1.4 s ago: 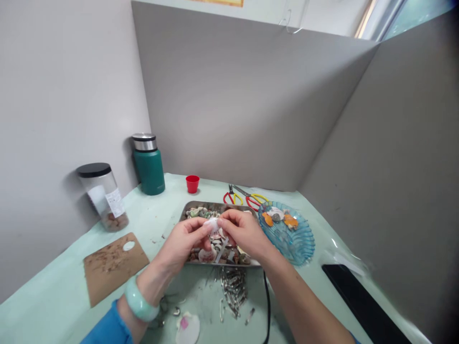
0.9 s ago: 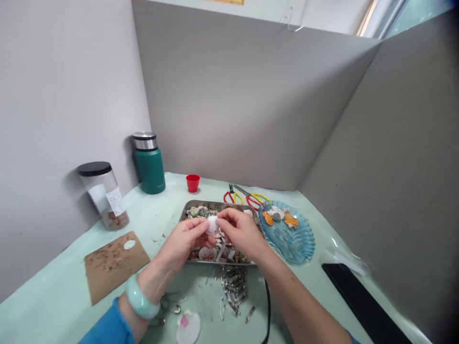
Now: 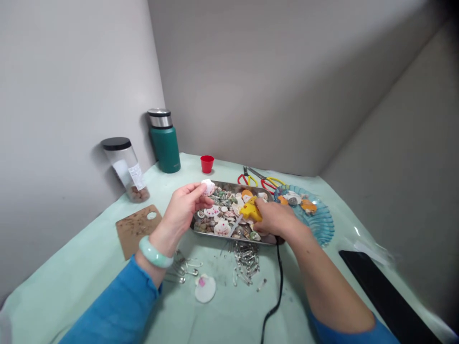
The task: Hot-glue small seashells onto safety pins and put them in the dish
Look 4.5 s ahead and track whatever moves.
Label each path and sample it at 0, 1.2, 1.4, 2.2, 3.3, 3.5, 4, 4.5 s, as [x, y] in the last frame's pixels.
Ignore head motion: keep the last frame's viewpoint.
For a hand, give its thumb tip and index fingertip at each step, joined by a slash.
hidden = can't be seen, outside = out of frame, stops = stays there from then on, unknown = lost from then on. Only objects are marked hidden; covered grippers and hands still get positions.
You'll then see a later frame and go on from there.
small white seashell: [208, 187] [229, 202] [227, 201] [219, 191] [216, 186] stops
yellow hot glue gun: [250, 209] [252, 209] [253, 208] [269, 168] [253, 186] stops
left hand: [208, 185]/[210, 188] [234, 204]/[230, 203] [233, 203]/[229, 202] [219, 192]/[216, 191] [219, 188]/[214, 190] stops
right hand: [259, 227]/[259, 210] [262, 216]/[258, 204] [264, 218]/[260, 210] [259, 185]/[253, 187] [243, 205]/[241, 204] stops

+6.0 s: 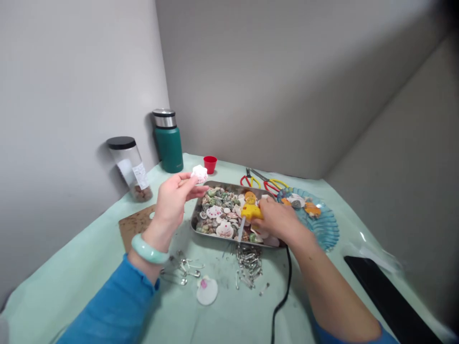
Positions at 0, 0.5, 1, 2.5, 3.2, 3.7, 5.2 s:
small white seashell: [200, 174] [194, 171] [193, 171] [219, 189] [231, 198] stops
left hand: [199, 177]/[198, 175] [193, 175]/[194, 173] [191, 173]/[192, 173] [218, 189]/[217, 190] [231, 200]/[227, 199] [232, 200]/[229, 198] [229, 201]/[225, 194]
right hand: [254, 219]/[261, 210] [197, 270]/[198, 269] [178, 264]/[178, 265] [242, 192]/[234, 193] [240, 194]/[239, 195] [240, 196]/[241, 194] [243, 190]/[243, 194]

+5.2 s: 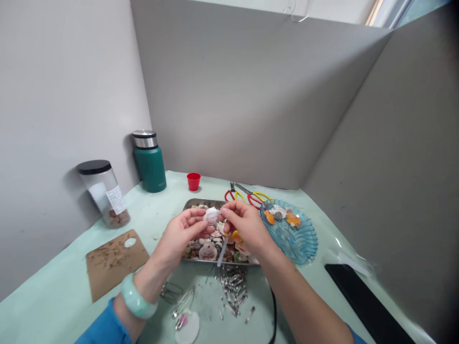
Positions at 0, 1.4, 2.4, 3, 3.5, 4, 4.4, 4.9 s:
right hand: [222, 209]/[223, 213] [217, 214]/[221, 218] [215, 216]/[218, 218] [217, 217]/[217, 213] [220, 210]/[219, 218] [225, 205]/[225, 213] [217, 214]/[215, 222] [220, 213]/[219, 217]

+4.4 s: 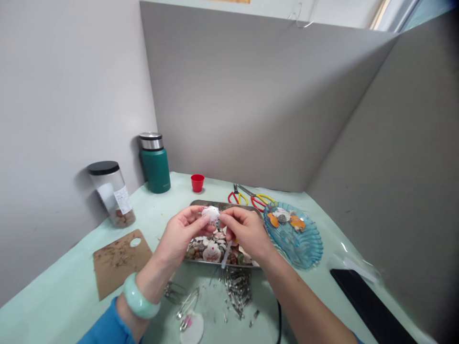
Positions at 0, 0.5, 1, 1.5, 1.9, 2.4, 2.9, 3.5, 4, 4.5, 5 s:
small white seashell: [212, 214] [215, 212] [214, 211] [211, 217] [211, 222] [215, 223] [218, 226] [214, 227] [220, 223] stops
left hand: [210, 217]/[207, 210] [212, 217]/[210, 211] [212, 215]/[217, 206] [210, 218]/[206, 206] [206, 223]/[210, 205] [203, 226]/[212, 219] [202, 232]/[215, 223] [203, 228]/[211, 224] [210, 226]/[215, 223] [212, 223]/[213, 221] [218, 225]/[217, 221]
right hand: [222, 216]/[220, 224] [225, 214]/[224, 219] [211, 227]/[212, 224] [220, 221]/[217, 215] [226, 225]/[218, 227] [226, 227]/[221, 224] [220, 233]/[214, 226] [223, 228]/[216, 225] [225, 217]/[217, 218] [224, 227]/[212, 222] [221, 220]/[211, 219]

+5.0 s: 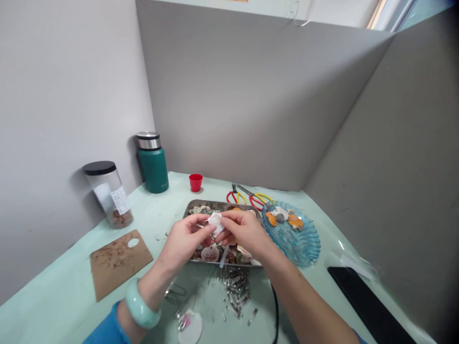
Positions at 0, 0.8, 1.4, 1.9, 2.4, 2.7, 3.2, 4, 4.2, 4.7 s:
left hand: [216, 225]/[215, 221] [213, 223]/[216, 216] [212, 222]/[217, 220] [210, 218]/[214, 219] [202, 233]/[214, 223] [209, 227]/[214, 222] [211, 222]/[214, 226] [209, 220]/[214, 224] [210, 220]/[213, 223] [216, 227]/[213, 226]
right hand: [219, 220]/[210, 219] [219, 219]/[211, 227] [219, 220]/[213, 231] [217, 222]/[211, 226] [222, 226]/[213, 219] [219, 224]/[214, 224] [220, 220]/[221, 233] [221, 222]/[220, 225] [218, 221]/[216, 219] [221, 226]/[220, 225]

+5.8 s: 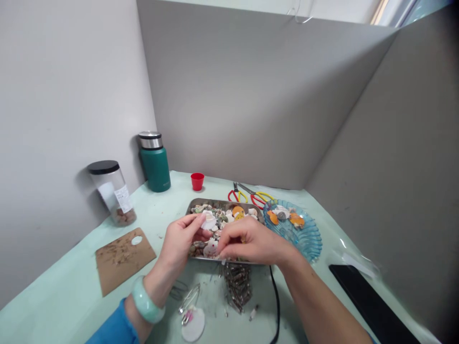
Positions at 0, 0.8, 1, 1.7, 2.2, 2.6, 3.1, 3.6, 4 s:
yellow hot glue gun: [240, 229] [240, 229] [240, 229] [241, 222] [251, 197] [245, 207] stops
right hand: [222, 253]/[226, 259] [222, 220]/[223, 225] [229, 222]/[234, 221] [247, 231]/[251, 229] [245, 212]/[240, 215] [238, 224]/[236, 231] [238, 225]/[252, 242] stops

